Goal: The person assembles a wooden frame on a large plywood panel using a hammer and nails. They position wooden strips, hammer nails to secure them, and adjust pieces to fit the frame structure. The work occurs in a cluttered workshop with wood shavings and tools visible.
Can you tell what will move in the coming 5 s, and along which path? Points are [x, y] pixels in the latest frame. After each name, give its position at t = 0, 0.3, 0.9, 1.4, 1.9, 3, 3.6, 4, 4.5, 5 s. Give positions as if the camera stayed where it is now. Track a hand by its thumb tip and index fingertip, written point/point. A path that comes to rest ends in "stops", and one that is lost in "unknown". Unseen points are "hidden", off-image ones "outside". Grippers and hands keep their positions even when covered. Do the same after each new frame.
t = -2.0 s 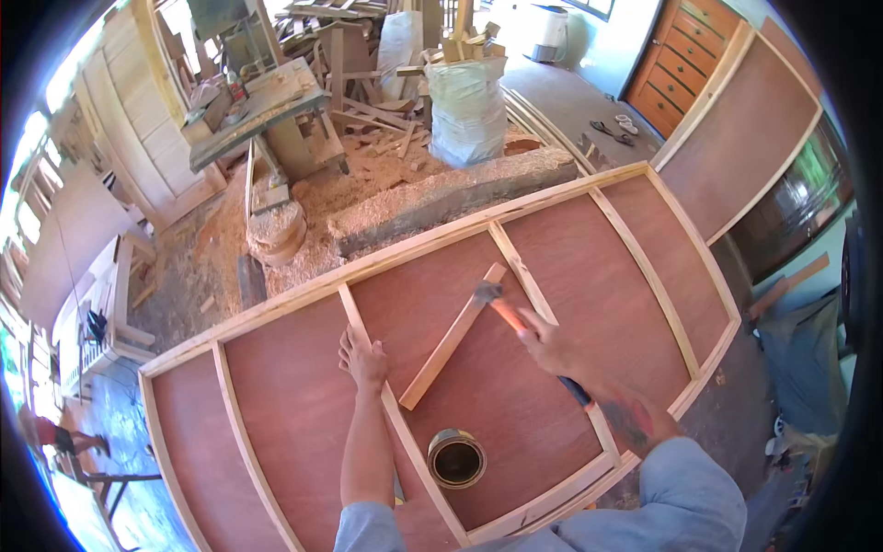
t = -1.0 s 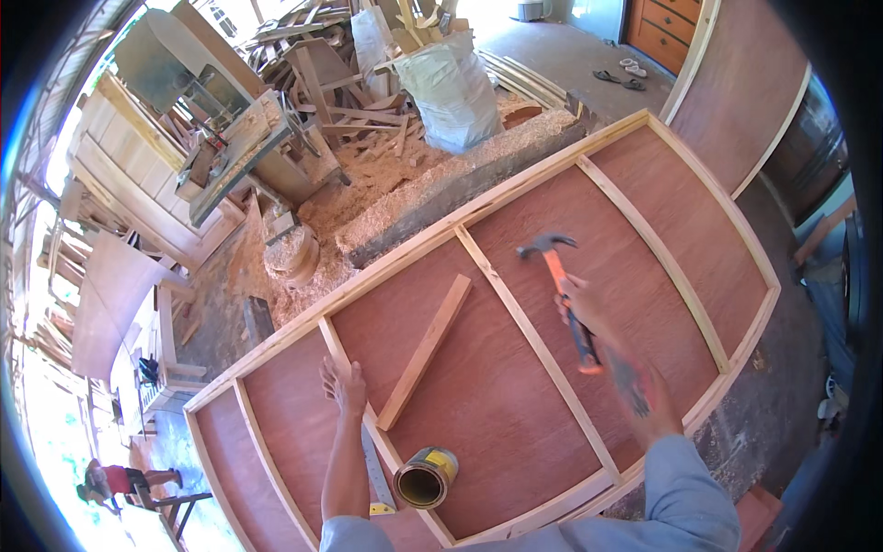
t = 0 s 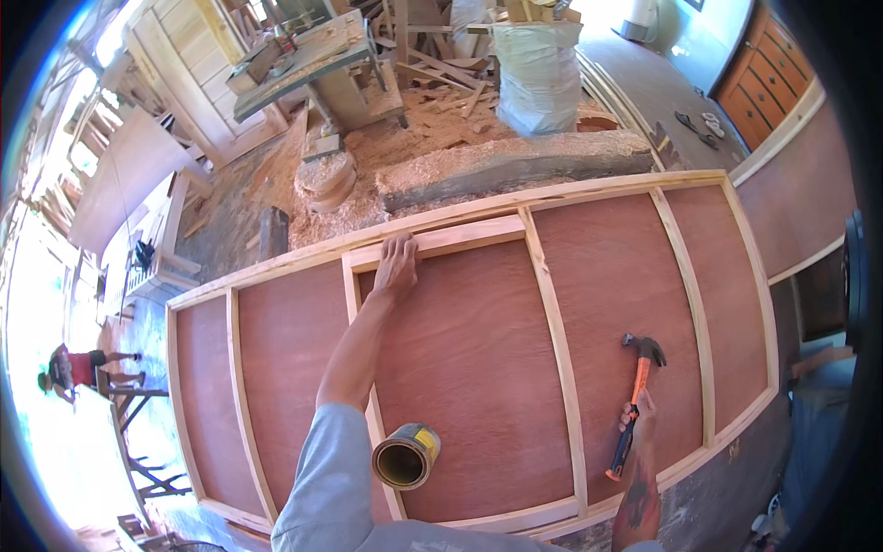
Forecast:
claw hammer with orange and black handle: [636, 397] [637, 398] [635, 399] [636, 397] [635, 398] outside outside hidden hidden hidden
open tin can with yellow label: [407, 455] [407, 455] [407, 455] [407, 455] [407, 455] [589, 490] [654, 437] [603, 426] [610, 430] [664, 423]
left hand: [411, 260]/[415, 244] [427, 258]/[422, 231] [425, 260]/[423, 236] [429, 265]/[424, 236] [389, 443]/[376, 417] [565, 488]/[566, 464] [644, 432]/[639, 428] [595, 430]/[590, 429] [601, 436]/[593, 430] [654, 421]/[641, 418]
right hand: [645, 390]/[636, 389] [646, 391]/[638, 390] [645, 391]/[637, 391] [646, 389]/[638, 389] [642, 385]/[638, 390] outside outside [659, 548]/[659, 548] [720, 496]/[717, 498] [783, 420]/[781, 424]

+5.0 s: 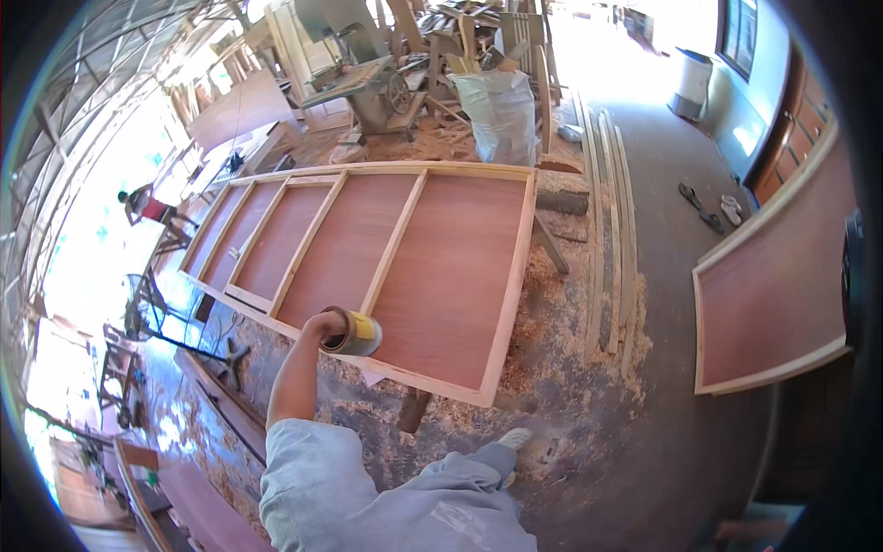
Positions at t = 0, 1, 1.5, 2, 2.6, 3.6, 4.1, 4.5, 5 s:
claw hammer with orange and black handle: hidden hidden [694, 197] [576, 132] [478, 101] [340, 130] [295, 150] [285, 180] [318, 179]
open tin can with yellow label: [352, 333] [443, 312] [462, 307] [486, 280] [487, 266] [478, 210] [478, 210] [478, 210] hidden
left hand: [351, 330]/[352, 328] [444, 310]/[442, 312] [467, 297]/[465, 301] [487, 278]/[487, 283] [493, 262]/[494, 266] [421, 195]/[419, 204] [354, 196]/[356, 198] [345, 192]/[344, 196] [340, 192]/[338, 196]
right hand: [590, 540]/[588, 546] [685, 359]/[687, 364] [687, 199]/[691, 199] [578, 133]/[577, 136] [485, 99]/[485, 98] [340, 132]/[339, 136] [298, 145]/[296, 151] [285, 174]/[284, 180] [308, 177]/[324, 181]

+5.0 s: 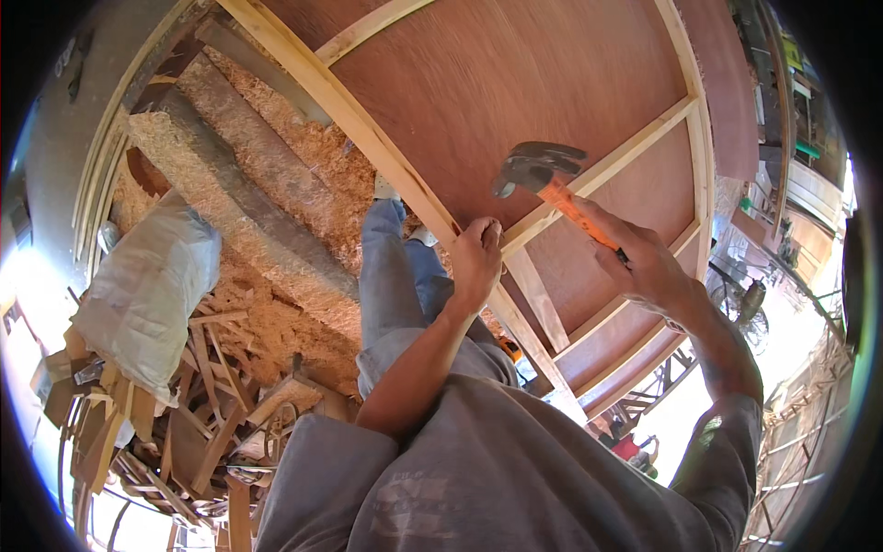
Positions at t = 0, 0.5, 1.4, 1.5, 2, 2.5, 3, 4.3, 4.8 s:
claw hammer with orange and black handle: [586, 224] [572, 183] [557, 156] [557, 156] [555, 152] [564, 192] [558, 166] [597, 226] [573, 182]
left hand: [498, 225]/[500, 226] [505, 233]/[507, 231] [501, 237]/[502, 235] [500, 238]/[502, 236] [504, 236]/[506, 238] [506, 242]/[505, 239] [508, 239]/[507, 237] [537, 296]/[537, 287] [539, 294]/[542, 283]
right hand: [603, 249]/[582, 197] [589, 213]/[555, 157] [572, 179]/[534, 138] [569, 178]/[534, 140] [553, 178]/[527, 150] [564, 197]/[541, 173] [561, 182]/[536, 156] [597, 249]/[588, 210] [583, 202]/[557, 160]

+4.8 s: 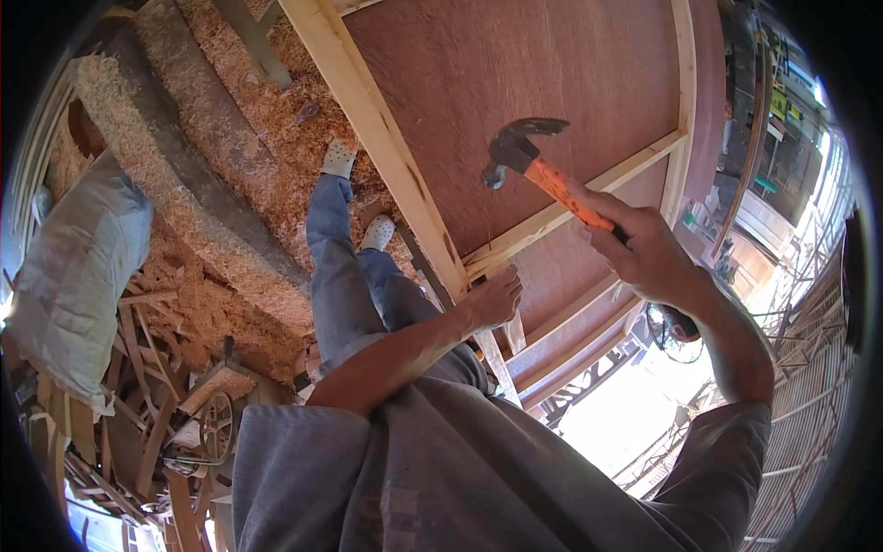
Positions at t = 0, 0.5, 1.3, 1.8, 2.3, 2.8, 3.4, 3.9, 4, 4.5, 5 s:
claw hammer with orange and black handle: [586, 213] [574, 206] [562, 261] [575, 237] [629, 158] [583, 236] [608, 188] [591, 310] [569, 292] [584, 294] [595, 233]
right hand: [594, 235]/[574, 185] [578, 229]/[555, 177] [572, 248]/[554, 209] [574, 233]/[568, 200] [612, 187]/[605, 151] [586, 228]/[576, 201] [599, 209]/[597, 176] [588, 312]/[568, 298] [581, 312]/[562, 296] [567, 295]/[562, 288] [595, 245]/[589, 200]

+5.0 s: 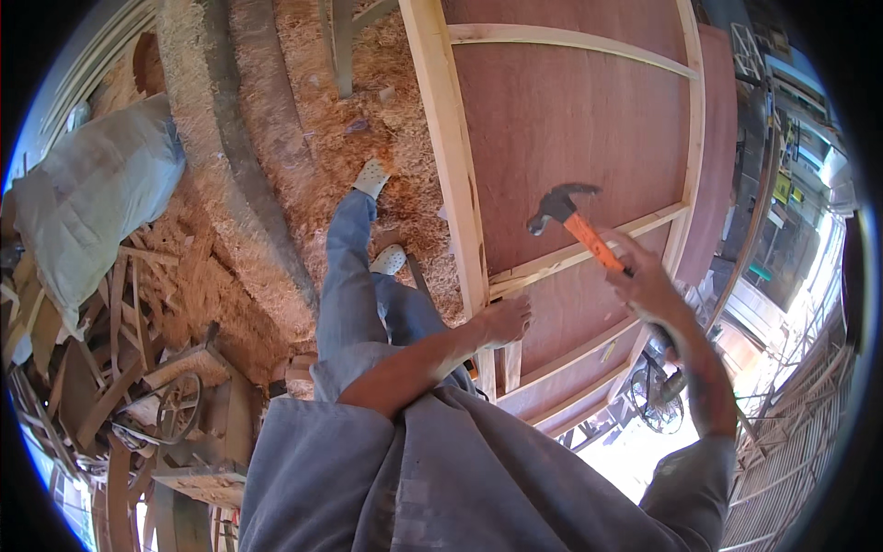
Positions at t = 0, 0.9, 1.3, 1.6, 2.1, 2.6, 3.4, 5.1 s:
claw hammer with orange and black handle: [607, 258] [599, 222] [589, 243] [574, 261] [592, 230] [621, 172] [622, 177] [501, 440]
left hand: [514, 326]/[515, 319] [511, 337]/[511, 331] [515, 333]/[513, 328] [513, 333]/[513, 325] [512, 330]/[510, 326] [514, 334]/[513, 329] [515, 336]/[514, 331] [402, 277]/[421, 283]
right hand: [607, 267]/[604, 230] [605, 228]/[592, 203] [594, 248]/[579, 214] [585, 257]/[571, 226] [595, 234]/[584, 207] [608, 197]/[601, 168] [600, 211]/[597, 185] [495, 440]/[511, 424]

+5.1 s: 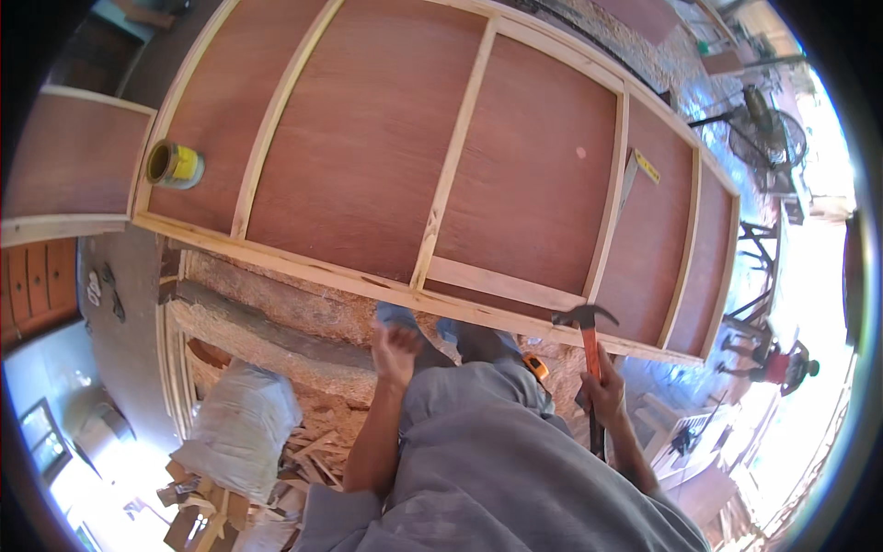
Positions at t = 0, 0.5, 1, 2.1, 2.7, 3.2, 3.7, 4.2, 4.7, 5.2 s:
claw hammer with orange and black handle: [593, 367] [577, 392] [600, 252] [592, 248] stops
left hand: [380, 327]/[403, 315] [374, 297]/[403, 277] [422, 331]/[404, 301] [370, 323]/[391, 318] [396, 220]/[400, 237] [380, 216]/[394, 232] [389, 210]/[402, 237] [401, 223]/[398, 230] [401, 284]/[388, 265] [404, 285]/[391, 288]
right hand: [585, 373]/[597, 342] [569, 401]/[581, 375] [603, 271]/[607, 254] [552, 325]/[554, 302] [540, 319]/[542, 303] [533, 319]/[537, 305] [517, 320]/[534, 304] [519, 313]/[536, 300] [521, 314]/[536, 292] [516, 312]/[533, 293]

